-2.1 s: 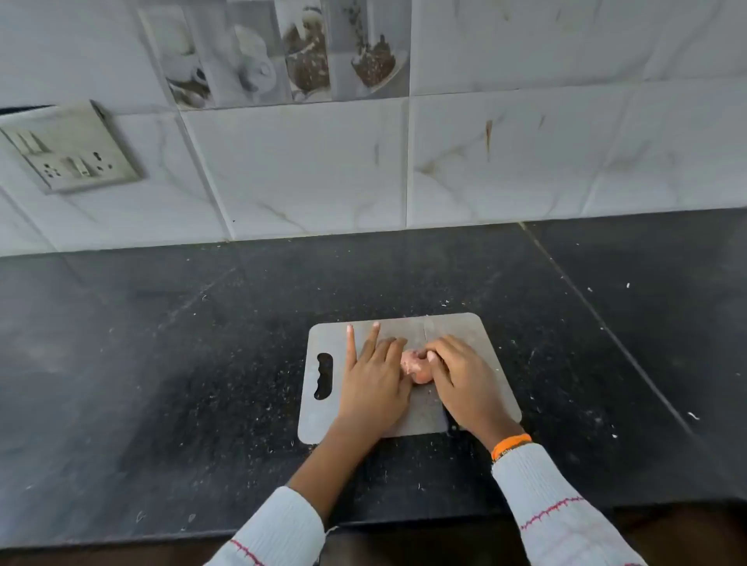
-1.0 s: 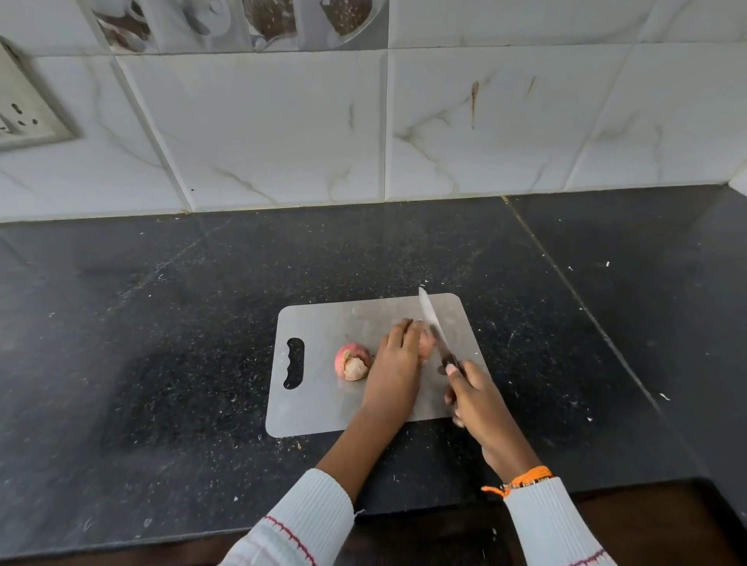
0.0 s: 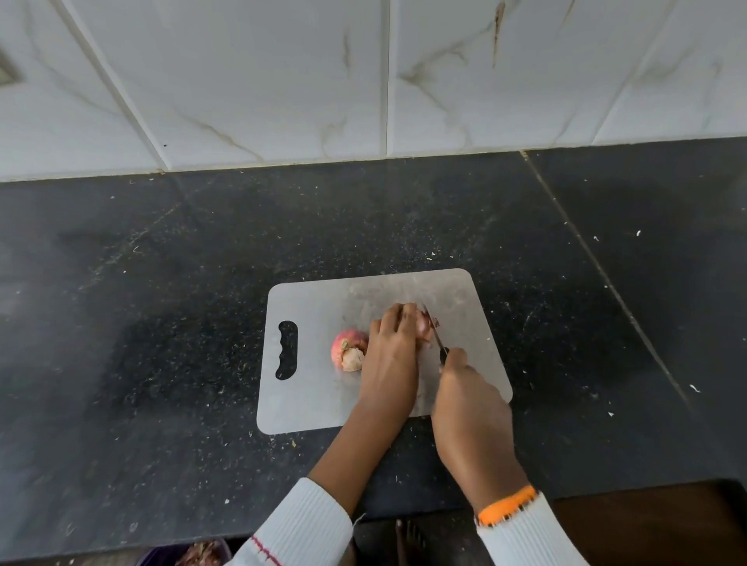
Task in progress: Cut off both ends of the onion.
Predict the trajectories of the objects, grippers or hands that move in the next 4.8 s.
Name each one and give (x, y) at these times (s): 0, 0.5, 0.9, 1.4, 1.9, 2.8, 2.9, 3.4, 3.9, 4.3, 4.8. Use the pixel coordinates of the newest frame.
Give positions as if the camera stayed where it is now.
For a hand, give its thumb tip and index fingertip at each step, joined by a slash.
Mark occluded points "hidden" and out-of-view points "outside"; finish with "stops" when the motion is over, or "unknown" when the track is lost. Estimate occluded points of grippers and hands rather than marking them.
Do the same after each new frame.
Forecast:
pale pink onion: (423, 326) (424, 325) (427, 328) (420, 345) (413, 345) (411, 349) (414, 350) (421, 356) (411, 345) stops
black-handled knife: (438, 340) (438, 337) (439, 336) (435, 331) (439, 354) (446, 324) (450, 324) (463, 318) (446, 359) (443, 363) (429, 339)
left hand: (414, 340)/(411, 300) (421, 335)/(416, 295) (425, 338)/(416, 298) (404, 357)/(402, 332) (398, 366)/(414, 331) (412, 364)/(407, 327) (430, 362)/(409, 326) (409, 344)/(420, 318) (398, 358)/(396, 315) (396, 360)/(404, 320) (395, 347)/(406, 322)
right hand: (440, 363)/(442, 351) (439, 354)/(443, 348) (439, 356)/(443, 351) (447, 353)/(447, 348) (444, 373)/(448, 360) (442, 349)/(446, 322) (446, 356)/(441, 327) (439, 346)/(445, 321) (448, 382)/(445, 376) (443, 401)/(450, 376) (435, 359)/(436, 345)

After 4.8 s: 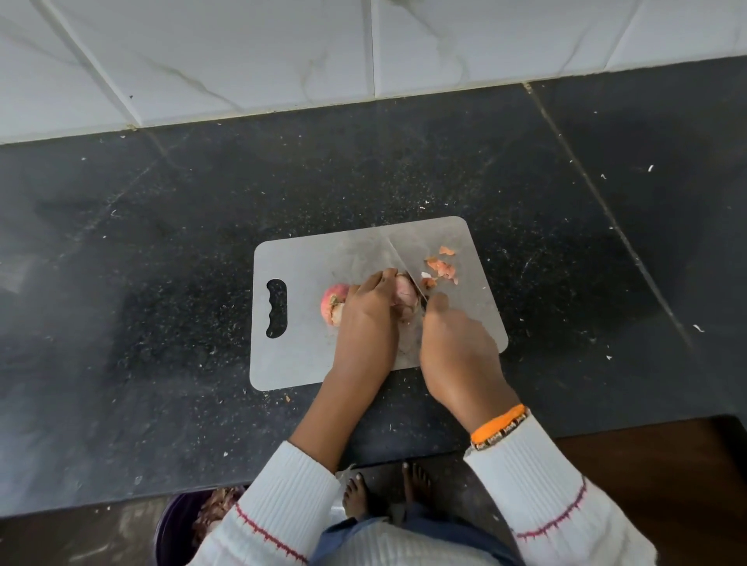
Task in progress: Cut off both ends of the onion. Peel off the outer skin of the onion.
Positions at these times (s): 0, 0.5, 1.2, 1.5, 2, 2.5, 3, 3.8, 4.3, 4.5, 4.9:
pale pink onion: (404, 295) (408, 294) (406, 297) (404, 306) (414, 317) (387, 282) (386, 284) (382, 271) (392, 276) (399, 286) (409, 291)
black-handled knife: (418, 291) (427, 297) (435, 283) (448, 259) (437, 258) (435, 249) (414, 284) (411, 299) (441, 265) (430, 272) (404, 232)
left hand: (386, 303)/(397, 276) (394, 289)/(402, 264) (392, 305)/(398, 280) (397, 315)/(390, 282) (416, 323)/(410, 283) (368, 250)/(398, 270) (366, 264)/(411, 272) (369, 250)/(396, 268) (379, 270)/(394, 270) (391, 290)/(395, 262) (405, 313)/(407, 255)
right hand: (427, 312)/(428, 298) (439, 318)/(436, 307) (453, 305)/(451, 290) (434, 288)/(436, 279) (431, 289)/(430, 276) (440, 270)/(428, 282) (416, 326)/(410, 336) (406, 351)/(408, 348) (449, 304)/(456, 282) (448, 300)/(446, 267) (412, 300)/(419, 260)

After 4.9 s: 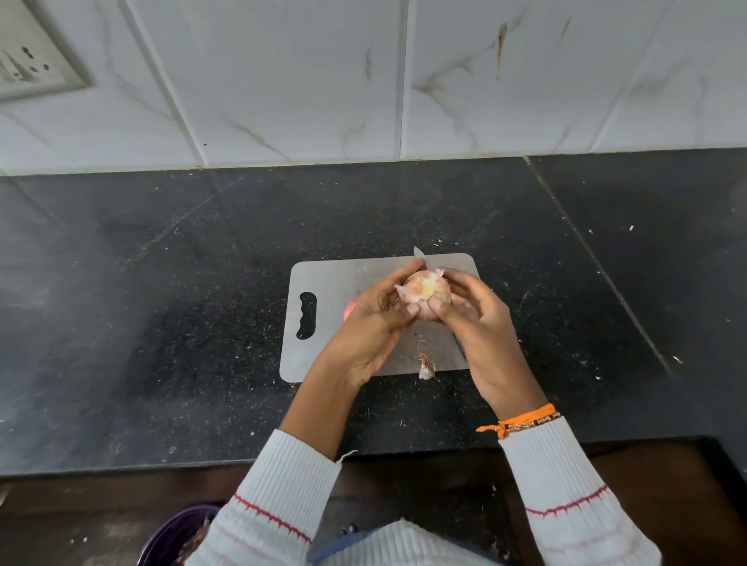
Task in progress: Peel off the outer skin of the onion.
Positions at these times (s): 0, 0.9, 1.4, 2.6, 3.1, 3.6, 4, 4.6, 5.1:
pale pink onion: (426, 294) (434, 309) (422, 303) (380, 313) (395, 287) (409, 287) (409, 287) (403, 275) (406, 273)
left hand: (421, 311)/(425, 267) (419, 297)/(429, 282) (430, 313)/(423, 294) (385, 308)/(382, 287) (392, 276)/(393, 274) (417, 282)/(415, 272) (415, 284)/(401, 273) (409, 270)/(393, 261) (420, 268)/(395, 253)
right hand: (428, 300)/(435, 270) (451, 304)/(431, 283) (430, 305)/(428, 279) (385, 292)/(388, 290) (422, 265)/(409, 268) (423, 264)/(428, 273) (429, 287)/(428, 278) (421, 261)/(422, 254) (422, 263)/(423, 257)

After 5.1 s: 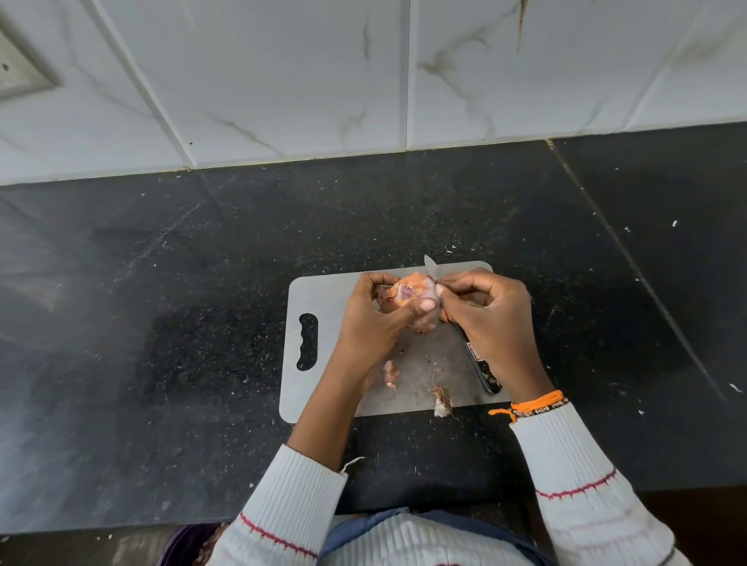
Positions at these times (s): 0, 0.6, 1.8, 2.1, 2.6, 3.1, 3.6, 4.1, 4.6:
pale pink onion: (417, 301) (416, 301) (419, 309) (432, 303) (434, 303) (431, 306) (440, 303) (440, 315) (445, 313)
left hand: (433, 297)/(403, 276) (424, 294)/(407, 283) (408, 293)/(416, 280) (414, 291)/(414, 272) (412, 292)/(412, 287) (405, 288)/(421, 275) (424, 295)/(423, 282) (415, 298)/(424, 298) (395, 283)/(404, 293)
right hand: (436, 289)/(436, 282) (464, 299)/(446, 290) (432, 304)/(425, 287) (427, 318)/(433, 283) (439, 321)/(431, 284) (431, 318)/(430, 282) (455, 294)/(438, 295) (447, 305)/(432, 299) (465, 290)/(434, 297)

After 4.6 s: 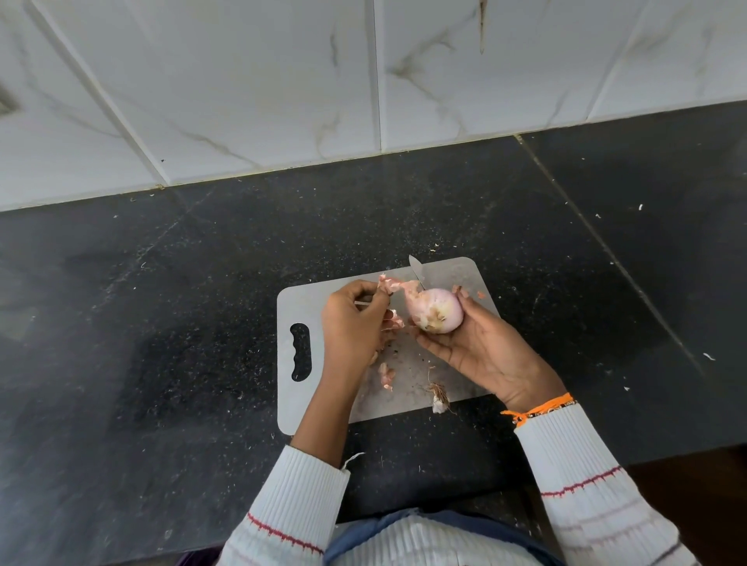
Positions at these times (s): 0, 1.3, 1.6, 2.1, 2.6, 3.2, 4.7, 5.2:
pale pink onion: (435, 310) (422, 322) (431, 313) (433, 314) (435, 311) (426, 318) (440, 302) (428, 296)
left hand: (384, 285)/(393, 294) (371, 292)/(389, 296) (440, 326)/(437, 285) (379, 308)/(406, 281) (445, 319)/(437, 277) (404, 293)/(421, 276) (450, 328)/(442, 276) (435, 324)/(430, 264)
right hand: (453, 287)/(423, 296) (438, 305)/(410, 306) (447, 296)/(417, 298) (447, 295)/(418, 300) (449, 298)/(427, 296) (432, 313)/(419, 293) (454, 292)/(424, 295) (448, 284)/(441, 277)

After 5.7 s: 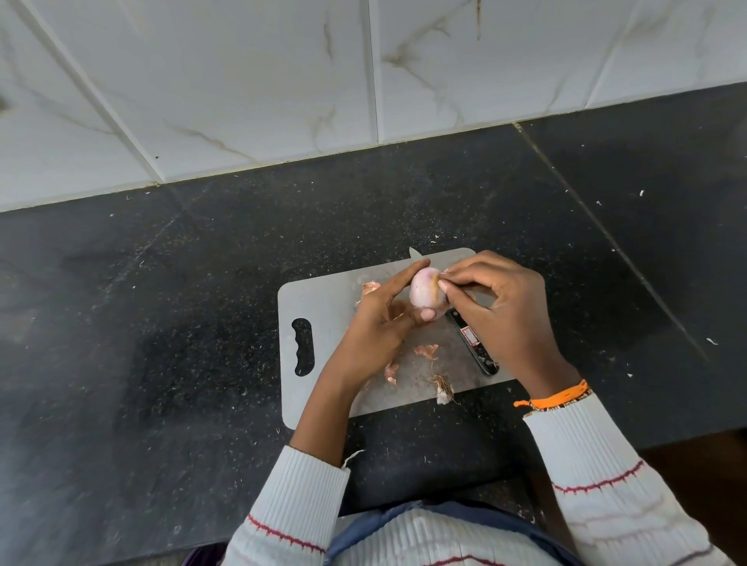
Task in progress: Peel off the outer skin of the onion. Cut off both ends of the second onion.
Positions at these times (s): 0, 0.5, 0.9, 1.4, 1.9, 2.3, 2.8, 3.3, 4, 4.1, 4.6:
pale pink onion: (428, 289) (427, 293) (424, 292) (425, 297) (411, 295) (432, 284) (469, 255) (459, 262) stops
black-handled knife: (453, 315) (453, 315) (453, 315) (453, 315) (453, 315) (453, 315) (453, 315) (453, 315) (449, 309) (445, 302) (487, 304)
red onion with a pale stem: (352, 334) (352, 334) (352, 334) (352, 334) (352, 334) (352, 334) (352, 334) (352, 334) (368, 333) (369, 335) (368, 328)
left hand: (434, 314)/(430, 265) (430, 317)/(426, 268) (434, 317)/(427, 266) (431, 318)/(426, 268) (380, 281)/(414, 290) (403, 287)/(428, 317) (428, 301)/(445, 302) (430, 303)/(447, 302) (370, 345)/(369, 306) (368, 350)/(368, 309) (379, 341)/(359, 304)
right hand: (443, 280)/(443, 276) (461, 269)/(455, 290) (439, 284)/(439, 276) (448, 282)/(445, 284) (411, 323)/(414, 266) (450, 270)/(425, 281) (472, 265)/(480, 240) (490, 283)/(486, 267) (455, 336)/(460, 305) (461, 328)/(467, 292) (509, 330)/(505, 304)

